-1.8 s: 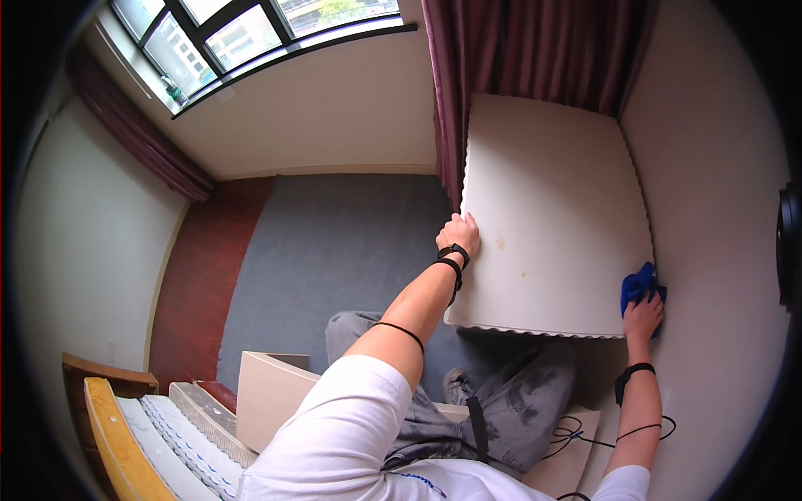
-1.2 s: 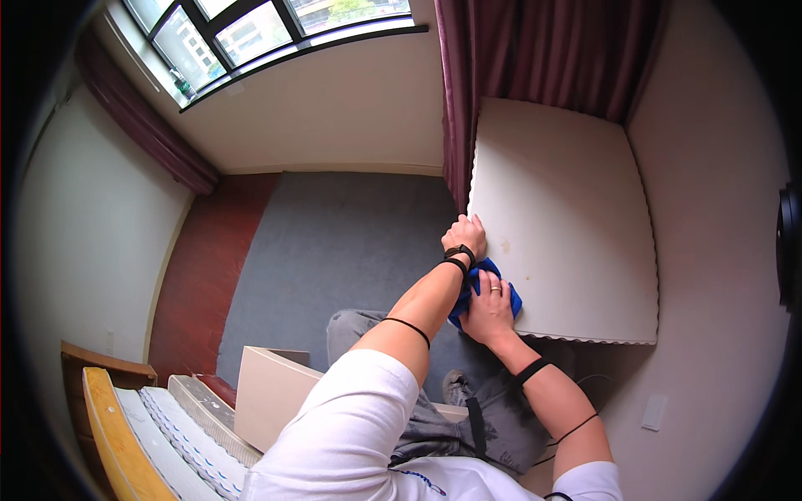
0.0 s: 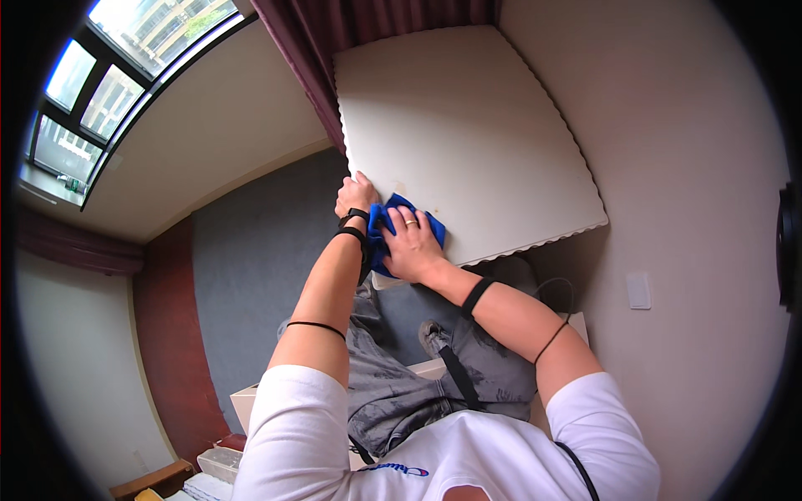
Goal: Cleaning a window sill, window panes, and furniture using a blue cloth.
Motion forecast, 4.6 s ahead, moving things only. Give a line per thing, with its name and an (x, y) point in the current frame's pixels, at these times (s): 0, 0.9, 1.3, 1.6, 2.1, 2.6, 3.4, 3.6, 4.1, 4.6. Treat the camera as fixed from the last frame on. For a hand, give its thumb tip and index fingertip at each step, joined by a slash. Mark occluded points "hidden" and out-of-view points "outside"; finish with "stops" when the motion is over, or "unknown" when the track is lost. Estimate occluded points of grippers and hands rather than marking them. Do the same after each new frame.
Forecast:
blue cloth: (403, 230) (466, 201) (455, 172) (573, 178) (467, 193) (524, 171) (402, 199) (458, 177) (518, 179) (468, 184)
right hand: (389, 255)/(384, 221) (456, 218)/(465, 186) (448, 187)/(451, 158) (562, 183)/(575, 165) (455, 205)/(466, 177) (515, 180)/(525, 160) (390, 220)/(391, 187) (451, 193)/(454, 166) (508, 190)/(524, 173) (461, 198)/(466, 171)

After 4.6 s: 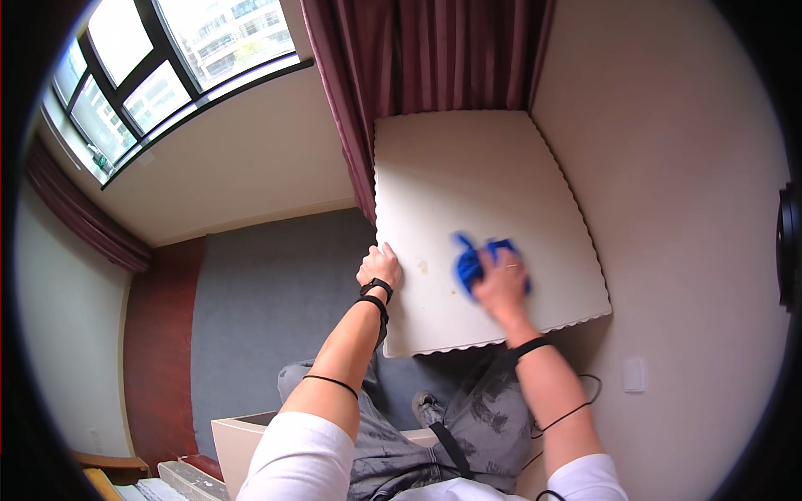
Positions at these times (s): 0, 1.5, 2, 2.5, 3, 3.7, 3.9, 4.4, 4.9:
blue cloth: (487, 266) (558, 283) (436, 266) (580, 277) (422, 288) (454, 228) (557, 230) (533, 276) (412, 242)
right hand: (479, 278)/(487, 253) (547, 293)/(563, 276) (433, 279)/(435, 247) (567, 282)/(584, 267) (407, 303)/(412, 269) (447, 233)/(447, 208) (552, 232)/(563, 217) (524, 281)/(540, 259) (403, 256)/(400, 230)

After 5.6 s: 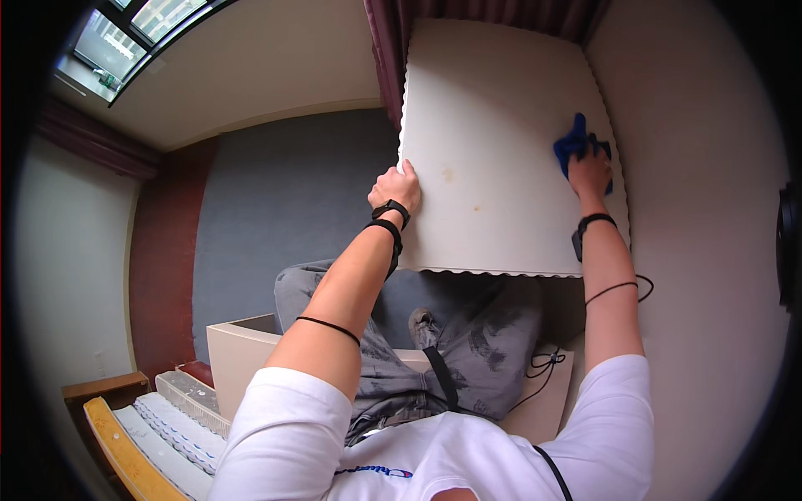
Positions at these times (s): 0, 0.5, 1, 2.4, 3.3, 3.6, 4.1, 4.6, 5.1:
blue cloth: (580, 153) (568, 216) (450, 174) (611, 215) (423, 124) (433, 116) (603, 167) (548, 227) (448, 139)
right hand: (573, 153)/(588, 139) (557, 220)/(577, 203) (436, 188)/(444, 156) (604, 218)/(619, 214) (405, 139)/(412, 107) (419, 129)/(425, 105) (595, 175)/(611, 164) (527, 236)/(548, 208) (428, 153)/(439, 121)

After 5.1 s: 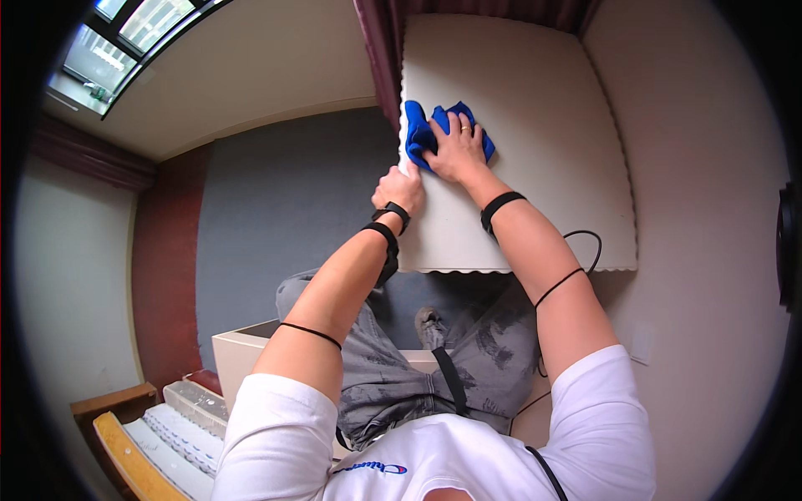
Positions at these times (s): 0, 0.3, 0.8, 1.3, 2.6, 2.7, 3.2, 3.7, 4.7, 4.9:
blue cloth: (445, 135) (417, 102) (575, 107) (586, 181) (445, 142) (460, 161) (619, 212) (594, 159) (590, 210) (612, 198)
right hand: (426, 151)/(434, 118) (401, 115)/(406, 88) (563, 107)/(581, 92) (574, 189)/(593, 170) (430, 166)/(433, 134) (452, 184)/(451, 151) (610, 223)/(624, 210) (583, 163)/(601, 156) (579, 226)/(595, 203) (602, 208)/(618, 194)

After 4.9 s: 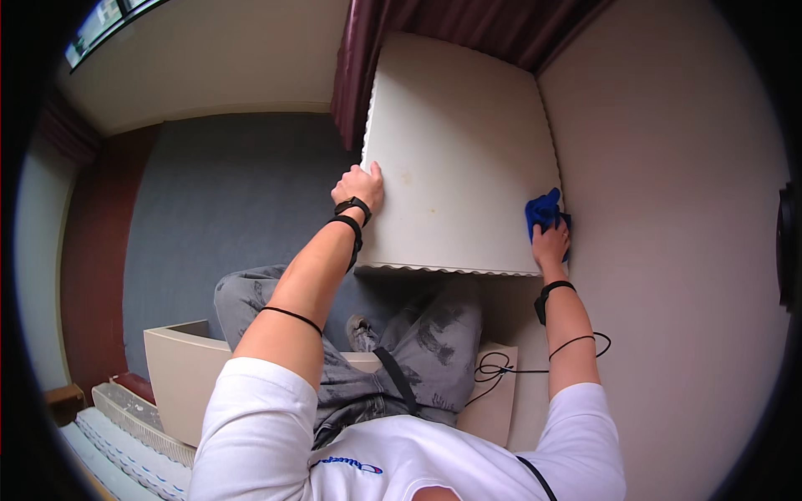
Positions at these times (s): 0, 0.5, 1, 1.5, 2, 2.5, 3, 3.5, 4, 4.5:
blue cloth: (546, 218) (519, 156) (416, 186) (415, 205) (422, 196) (371, 79) (375, 92) (445, 203) (406, 94) (368, 40)
left hand: (374, 163)/(359, 177) (378, 164)/(363, 179) (373, 164)/(356, 173) (369, 159)/(350, 149) (447, 254)/(460, 218) (395, 104)/(399, 90) (398, 123)/(401, 105) (450, 242)/(467, 227) (426, 116)/(429, 98) (380, 57)/(386, 43)
right hand: (536, 225)/(552, 215) (507, 159)/(524, 153) (398, 195)/(417, 164) (535, 245)/(548, 225) (536, 244)/(544, 221) (536, 259)/(542, 234) (535, 258)/(540, 236) (538, 254)/(545, 234) (536, 258)/(543, 235) (540, 268)/(544, 242)

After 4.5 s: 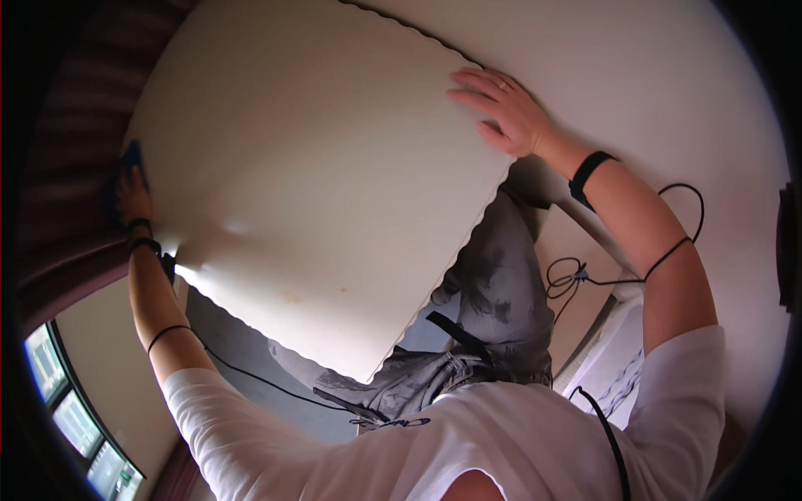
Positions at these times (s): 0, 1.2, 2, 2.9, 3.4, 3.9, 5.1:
blue cloth: (128, 179) (336, 60) (124, 133) (314, 68) (229, 236) (251, 202) (320, 217)
left hand: (146, 175)/(132, 164) (386, 75)/(352, 44) (143, 114)/(118, 117) (359, 86)/(331, 52) (272, 249)/(233, 227) (300, 214)/(260, 192) (367, 255)/(334, 225)
right hand: (486, 122)/(456, 92) (458, 116)/(438, 88) (467, 125)/(444, 97) (471, 110)/(443, 84) (468, 98)/(445, 72) (471, 93)/(453, 64) (470, 92)/(451, 64)

